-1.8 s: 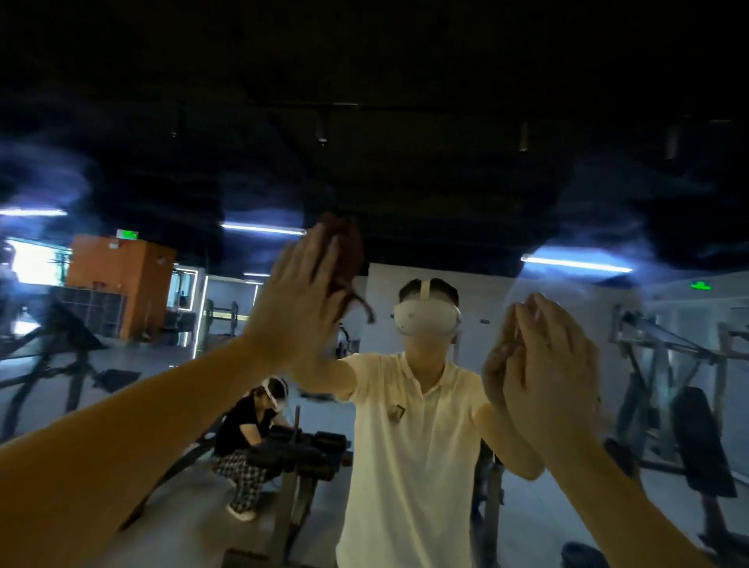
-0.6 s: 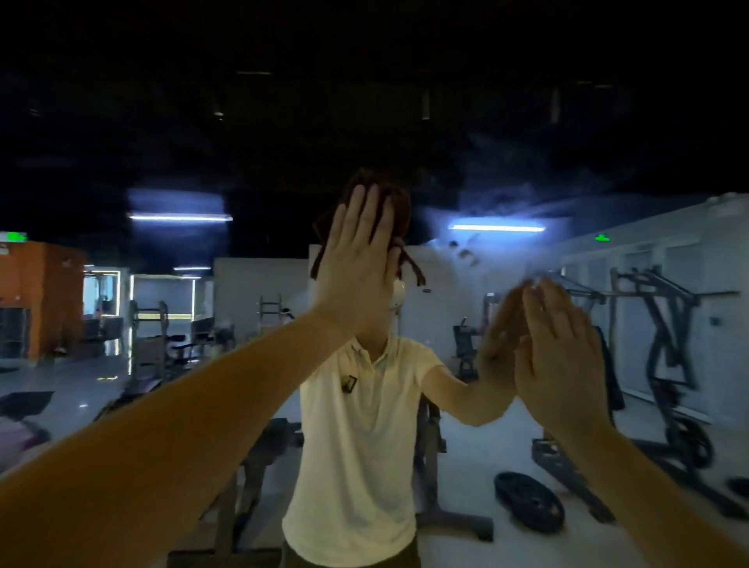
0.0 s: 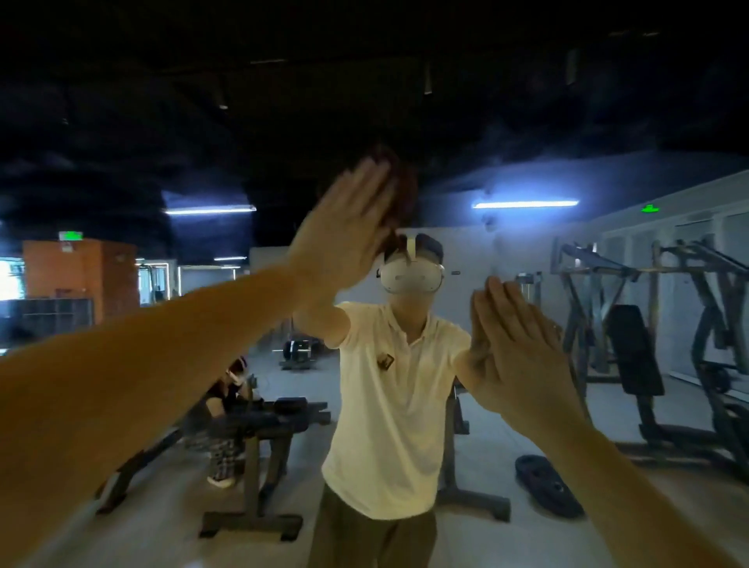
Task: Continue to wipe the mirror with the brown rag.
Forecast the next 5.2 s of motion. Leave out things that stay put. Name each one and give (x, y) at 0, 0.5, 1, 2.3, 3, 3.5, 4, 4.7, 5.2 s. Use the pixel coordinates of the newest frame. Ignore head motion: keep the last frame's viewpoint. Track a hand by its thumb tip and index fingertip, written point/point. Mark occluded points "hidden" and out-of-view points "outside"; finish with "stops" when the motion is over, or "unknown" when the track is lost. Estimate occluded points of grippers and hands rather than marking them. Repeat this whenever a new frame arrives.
brown rag: (374, 193) (430, 404) (444, 370) (398, 380) (439, 512) outside (492, 338) (474, 247) (528, 274)
left hand: (387, 233)/(395, 184) (406, 428)/(463, 407) (451, 408)/(470, 361) (414, 419)/(415, 373) (428, 538)/(467, 506) outside (517, 365)/(497, 322) (496, 279)/(483, 230) (525, 311)/(547, 258)
right hand: (479, 344)/(486, 295) (501, 363)/(501, 314) (488, 365)/(496, 327) (536, 512)/(506, 454) (573, 545)/(551, 477) (623, 560)/(594, 486) (628, 475)/(634, 411) (623, 388)/(628, 338) (669, 311)/(659, 272)

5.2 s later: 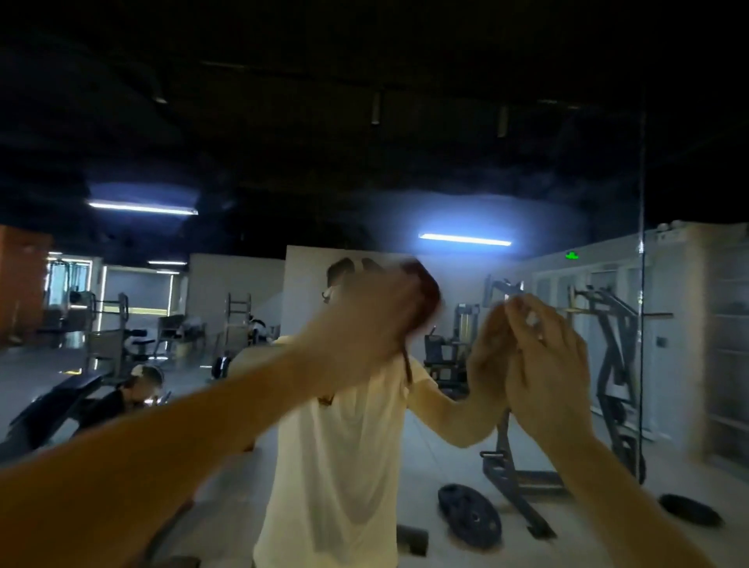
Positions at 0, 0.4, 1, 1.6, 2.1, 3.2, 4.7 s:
brown rag: (396, 299) (457, 272) (498, 255) (516, 237) (351, 233) (312, 219) (585, 248)
left hand: (391, 335)/(413, 284) (478, 311)/(479, 256) (517, 294)/(519, 243) (537, 276)/(538, 226) (372, 270)/(361, 220) (351, 246)/(323, 200) (578, 279)/(602, 234)
right hand: (514, 344)/(515, 307) (531, 318)/(531, 279) (558, 302)/(556, 260) (578, 296)/(560, 265) (518, 290)/(529, 253) (477, 296)/(499, 261) (667, 323)/(662, 281)

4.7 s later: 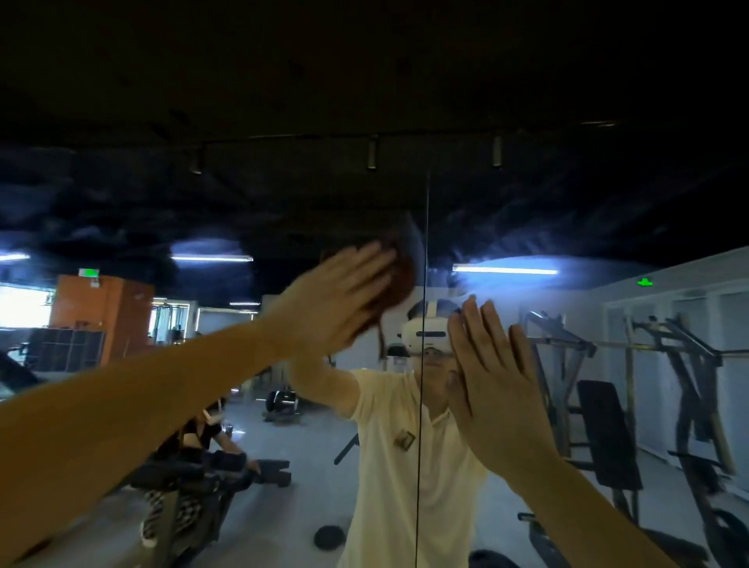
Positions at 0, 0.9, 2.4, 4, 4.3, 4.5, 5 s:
brown rag: (372, 283) (352, 239) (349, 497) outside outside (442, 402) (484, 425)
left hand: (370, 316)/(389, 268) (375, 269)/(368, 223) (354, 539)/(380, 490) outside outside (459, 438)/(450, 393) (487, 471)/(506, 424)
right hand: (452, 364)/(461, 316) (454, 381)/(460, 322) (429, 426)/(440, 366) outside/(541, 560) outside/(567, 542) outside/(566, 542) (592, 477)/(609, 419)

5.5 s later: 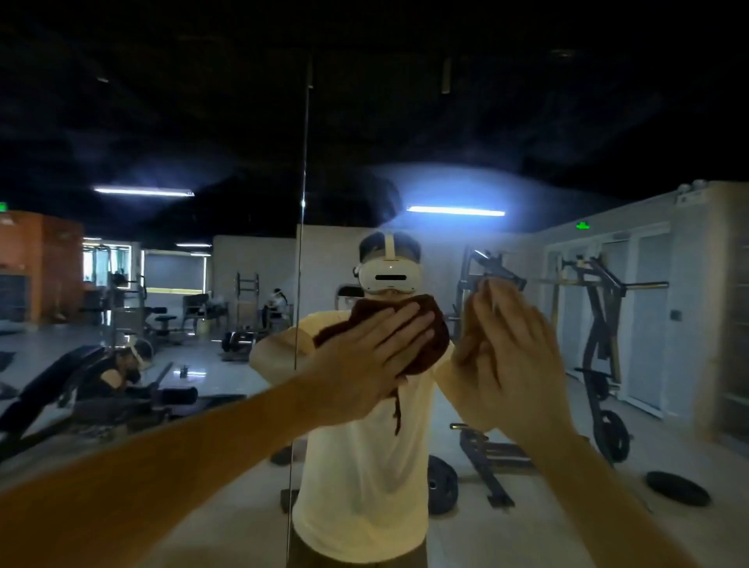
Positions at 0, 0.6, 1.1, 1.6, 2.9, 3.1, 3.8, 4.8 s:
brown rag: (392, 334) (439, 316) (476, 282) (348, 200) (533, 159) (581, 372) (562, 412) (493, 302)
left hand: (402, 372)/(425, 326) (428, 353)/(476, 311) (489, 320)/(504, 269) (384, 221)/(356, 172) (561, 181)/(550, 122) (576, 403)/(624, 361) (546, 447)/(612, 409) (522, 332)/(513, 281)
right hand: (474, 341)/(483, 299) (518, 306)/(527, 255) (550, 293)/(540, 254) (537, 308)/(536, 264) (632, 308)/(625, 262) (665, 303)/(653, 260) (640, 360)/(626, 315) (594, 410)/(599, 360)

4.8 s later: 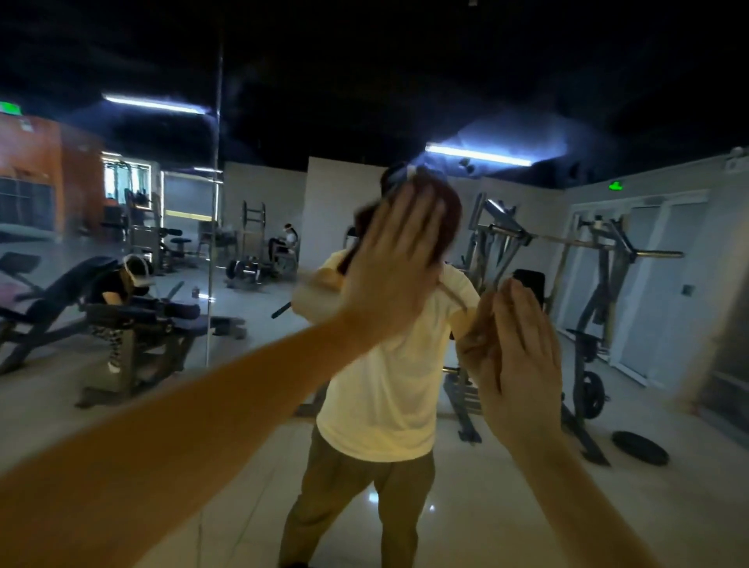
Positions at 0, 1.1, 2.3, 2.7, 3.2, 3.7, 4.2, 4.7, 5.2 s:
brown rag: (410, 223) (400, 512) (520, 360) (548, 455) (584, 238) (569, 114) (618, 153) (690, 316) outside
left hand: (437, 257)/(430, 200) (385, 527)/(431, 507) (538, 388)/(542, 343) (506, 442)/(591, 433) (596, 279)/(618, 212) (596, 136)/(600, 63) (619, 183)/(648, 115) (681, 340)/(738, 298) outside
right hand: (492, 339)/(507, 291) (555, 468)/(556, 410) (650, 386)/(666, 340) (647, 392)/(669, 343) (701, 268)/(725, 218) (714, 265)/(724, 222) outside outside outside

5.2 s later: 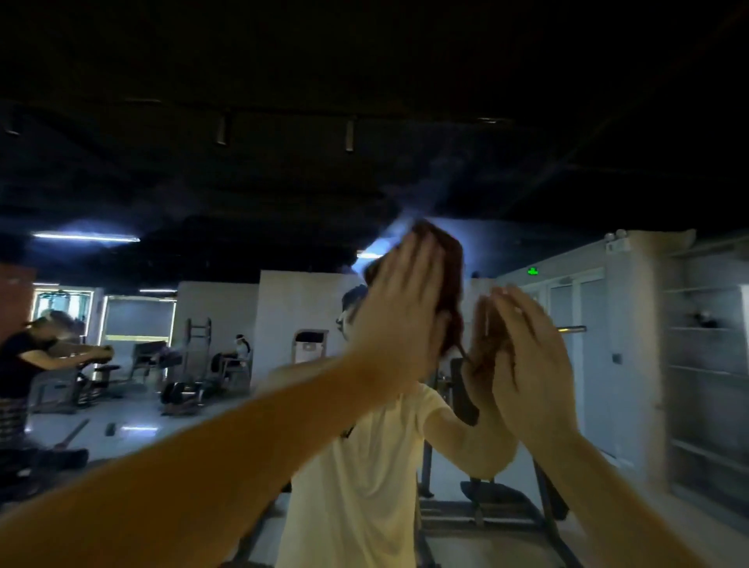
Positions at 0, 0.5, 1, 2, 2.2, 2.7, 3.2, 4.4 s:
brown rag: (419, 279) (365, 215) (353, 404) (323, 424) (431, 526) outside outside (491, 442)
left hand: (447, 307)/(435, 247) (397, 232)/(371, 180) (356, 434)/(380, 365) (355, 449)/(344, 386) (462, 566)/(456, 495) outside outside (485, 474)/(518, 412)
right hand: (502, 339)/(498, 293) (496, 355)/(492, 315) (477, 366)/(488, 325) (464, 500)/(469, 439) (494, 554)/(489, 491) outside outside (659, 521)/(636, 446)

